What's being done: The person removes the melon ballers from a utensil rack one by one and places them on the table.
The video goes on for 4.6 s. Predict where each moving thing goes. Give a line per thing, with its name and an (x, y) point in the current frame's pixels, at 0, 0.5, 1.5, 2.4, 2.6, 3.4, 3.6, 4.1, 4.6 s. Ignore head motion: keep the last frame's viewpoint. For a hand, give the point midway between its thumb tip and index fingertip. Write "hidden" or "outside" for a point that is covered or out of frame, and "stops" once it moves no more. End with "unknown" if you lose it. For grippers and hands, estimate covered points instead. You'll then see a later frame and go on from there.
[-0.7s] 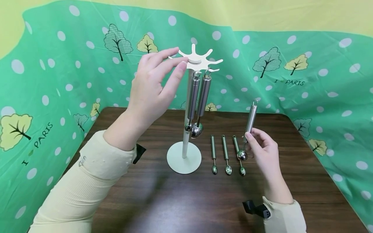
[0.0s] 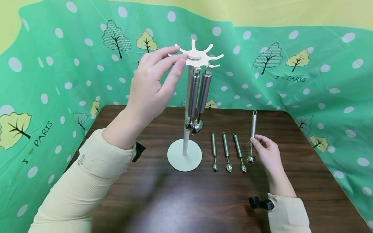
steel melon baller with round scoop: (253, 136) (250, 144) (249, 150) stops
right hand: (258, 137) (257, 144) (257, 151) (260, 151) (260, 151) (258, 151) (258, 151) (260, 141) (249, 126)

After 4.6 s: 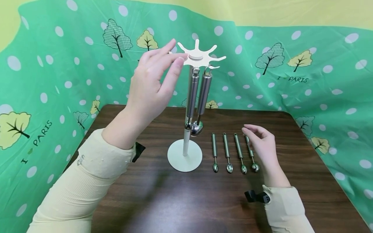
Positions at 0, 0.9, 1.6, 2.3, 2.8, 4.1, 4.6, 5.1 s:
steel melon baller with oval scoop: (192, 101) (192, 101) (192, 101) (185, 104) (184, 109) (233, 123) (247, 128) (259, 130)
left hand: (188, 59) (183, 56) (191, 61) (186, 53) stops
right hand: (250, 127) (214, 122) (196, 115) (186, 111) (184, 115) (229, 129) (247, 132) (262, 132)

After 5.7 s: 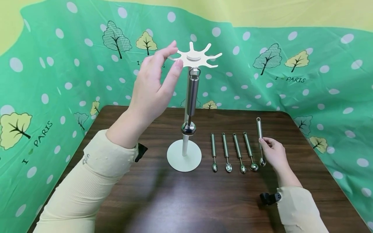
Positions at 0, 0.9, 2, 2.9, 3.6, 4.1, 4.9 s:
steel melon baller with oval scoop: (261, 141) (261, 151) (261, 152) hidden (261, 152) stops
large steel melon baller: (191, 104) (191, 104) (191, 104) (191, 104) (187, 104) (188, 105) (213, 106)
right hand: (268, 139) (268, 150) (265, 139) (222, 118) (195, 108) (191, 111) (215, 113)

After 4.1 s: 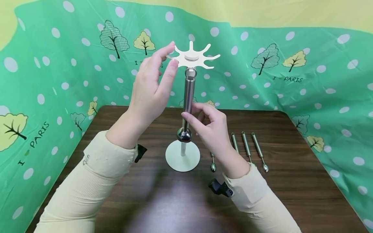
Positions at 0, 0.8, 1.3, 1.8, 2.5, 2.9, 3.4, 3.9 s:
large steel melon baller: (188, 107) (213, 108) (233, 109) (256, 112) (278, 122) (283, 129) (283, 140) (278, 148)
right hand: (190, 112) (214, 114) (234, 114) (258, 115) (283, 122) (289, 128) (290, 137) (285, 144)

